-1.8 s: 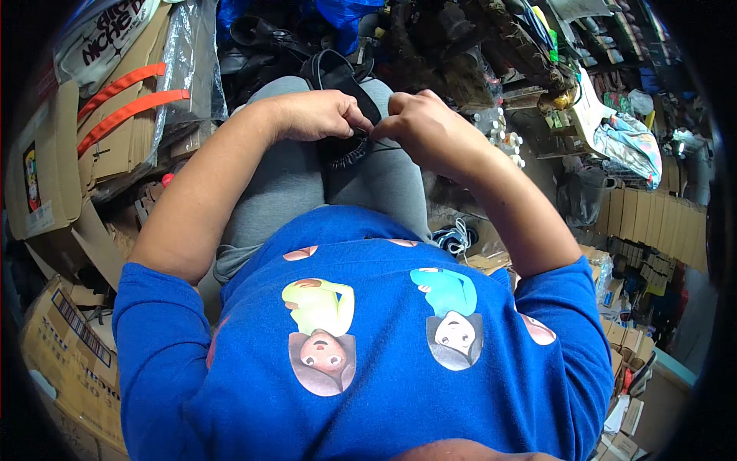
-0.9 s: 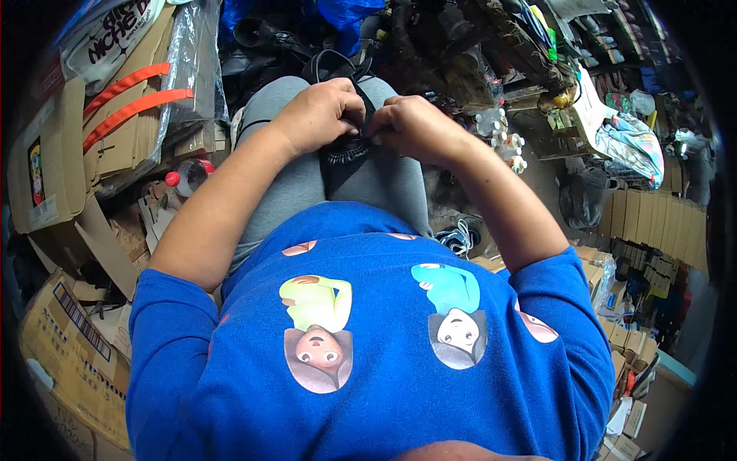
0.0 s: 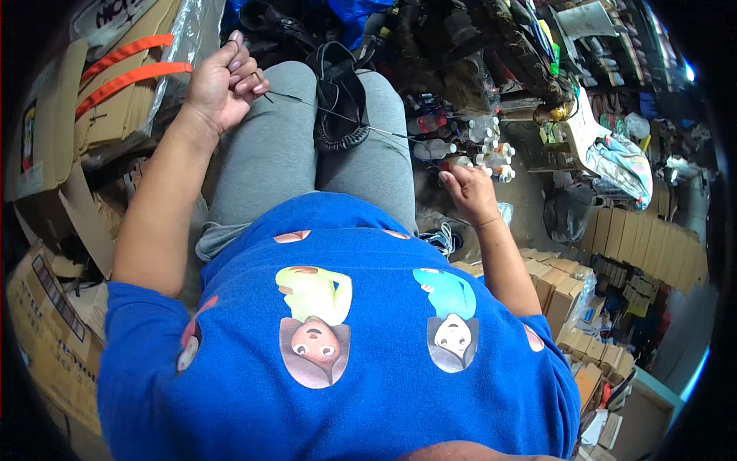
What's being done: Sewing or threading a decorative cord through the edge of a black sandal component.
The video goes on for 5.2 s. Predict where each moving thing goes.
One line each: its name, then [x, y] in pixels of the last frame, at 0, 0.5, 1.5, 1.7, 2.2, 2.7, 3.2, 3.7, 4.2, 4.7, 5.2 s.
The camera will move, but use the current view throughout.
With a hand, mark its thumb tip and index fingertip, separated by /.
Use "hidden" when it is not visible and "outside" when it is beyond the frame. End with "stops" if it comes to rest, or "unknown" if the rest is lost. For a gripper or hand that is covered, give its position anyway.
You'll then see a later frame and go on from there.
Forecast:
black sandal: [341, 98] [341, 98] [350, 84] [351, 84] [353, 77] [353, 78] [349, 79] [350, 91] stops
thin black cord: [366, 127] [366, 121] [367, 109] [363, 109] [374, 136] [389, 146] [386, 148] [386, 148] [383, 143] [378, 142] [378, 137]
left hand: [237, 35]/[232, 62] [217, 36]/[209, 16] [339, 76]/[333, 62] [344, 154]/[343, 133] [367, 126]/[369, 112] [387, 129]/[383, 110] [381, 130]/[378, 113] [370, 125]/[383, 122] [364, 125]/[386, 123] [363, 126]/[386, 125] [361, 131]/[376, 125]
right hand: [442, 175]/[453, 180] [431, 111]/[427, 77] [362, 130]/[377, 131] [365, 125]/[386, 122] [374, 142]/[385, 145] [395, 161]/[412, 170] [407, 184]/[429, 197] [412, 156]/[398, 141] [407, 156]/[392, 141] [403, 146]/[390, 132] [400, 138]/[386, 129]

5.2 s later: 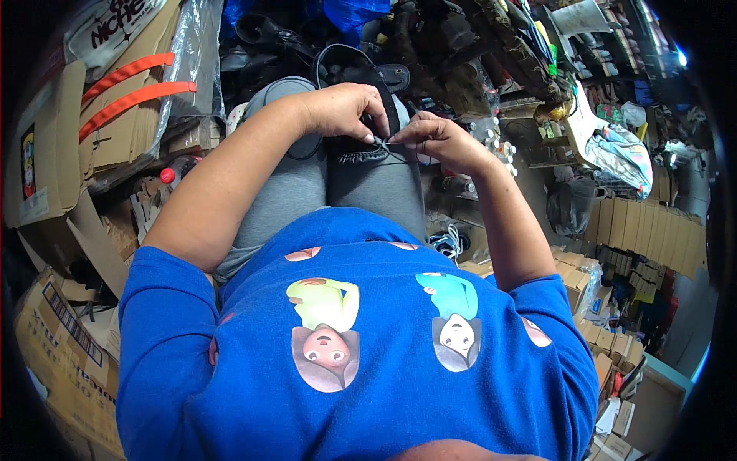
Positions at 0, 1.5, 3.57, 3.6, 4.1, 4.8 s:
thin black cord: [386, 149] [353, 144] [370, 150] [371, 149] [369, 146] [378, 145]
right hand: [407, 149]/[393, 141] [403, 164]/[376, 147] [392, 161]/[377, 145] [391, 160]/[379, 144] [377, 150]/[372, 144] [394, 151]/[398, 149]

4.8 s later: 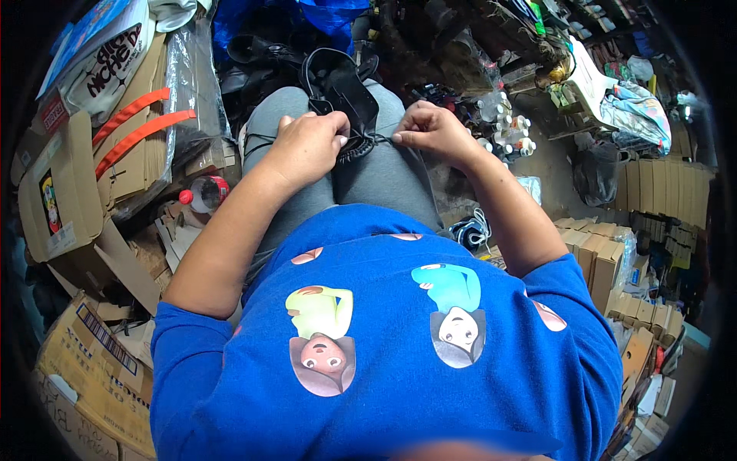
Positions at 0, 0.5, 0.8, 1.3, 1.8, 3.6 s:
thin black cord: [378, 137] [388, 142] [388, 141] [389, 139] [386, 118] [362, 133]
left hand: [341, 141]/[340, 135] [343, 137]/[347, 135] [338, 137]/[342, 136] [338, 138]/[347, 136] [337, 137]/[347, 137] [35, 206]/[33, 190]
right hand: [395, 140]/[399, 138] [419, 153]/[421, 152] [428, 145]/[429, 145] [421, 143]/[425, 139] [418, 94]/[420, 90] [508, 164]/[507, 159]

